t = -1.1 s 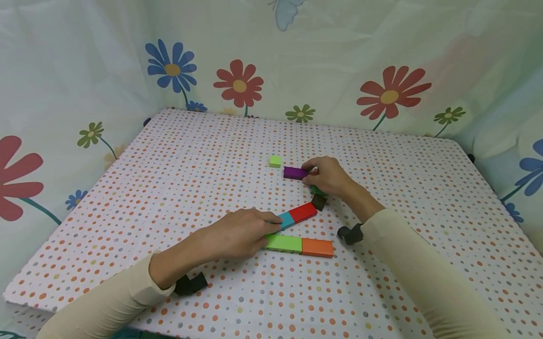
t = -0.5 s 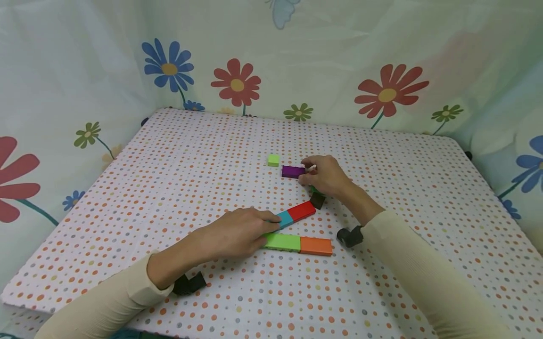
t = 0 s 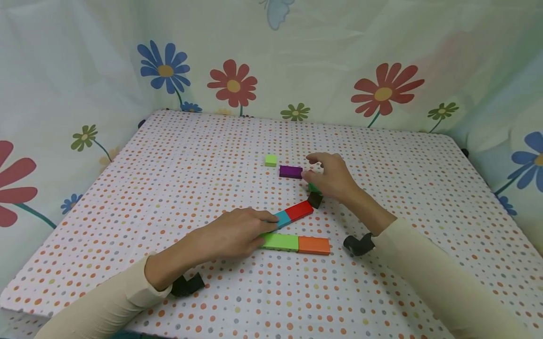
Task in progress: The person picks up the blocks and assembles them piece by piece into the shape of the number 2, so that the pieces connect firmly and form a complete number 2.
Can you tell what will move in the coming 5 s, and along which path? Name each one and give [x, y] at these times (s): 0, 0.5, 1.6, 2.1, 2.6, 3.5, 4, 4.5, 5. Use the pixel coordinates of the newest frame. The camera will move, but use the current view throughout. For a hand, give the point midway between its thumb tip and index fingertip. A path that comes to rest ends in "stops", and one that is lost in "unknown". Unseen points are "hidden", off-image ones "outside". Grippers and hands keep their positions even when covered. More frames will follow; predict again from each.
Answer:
left hand: [283, 233] [281, 233] [283, 231] [286, 219] [280, 173] [278, 159] [281, 161] [281, 163] [280, 168]
right hand: [316, 166] [321, 171] [324, 222] stops

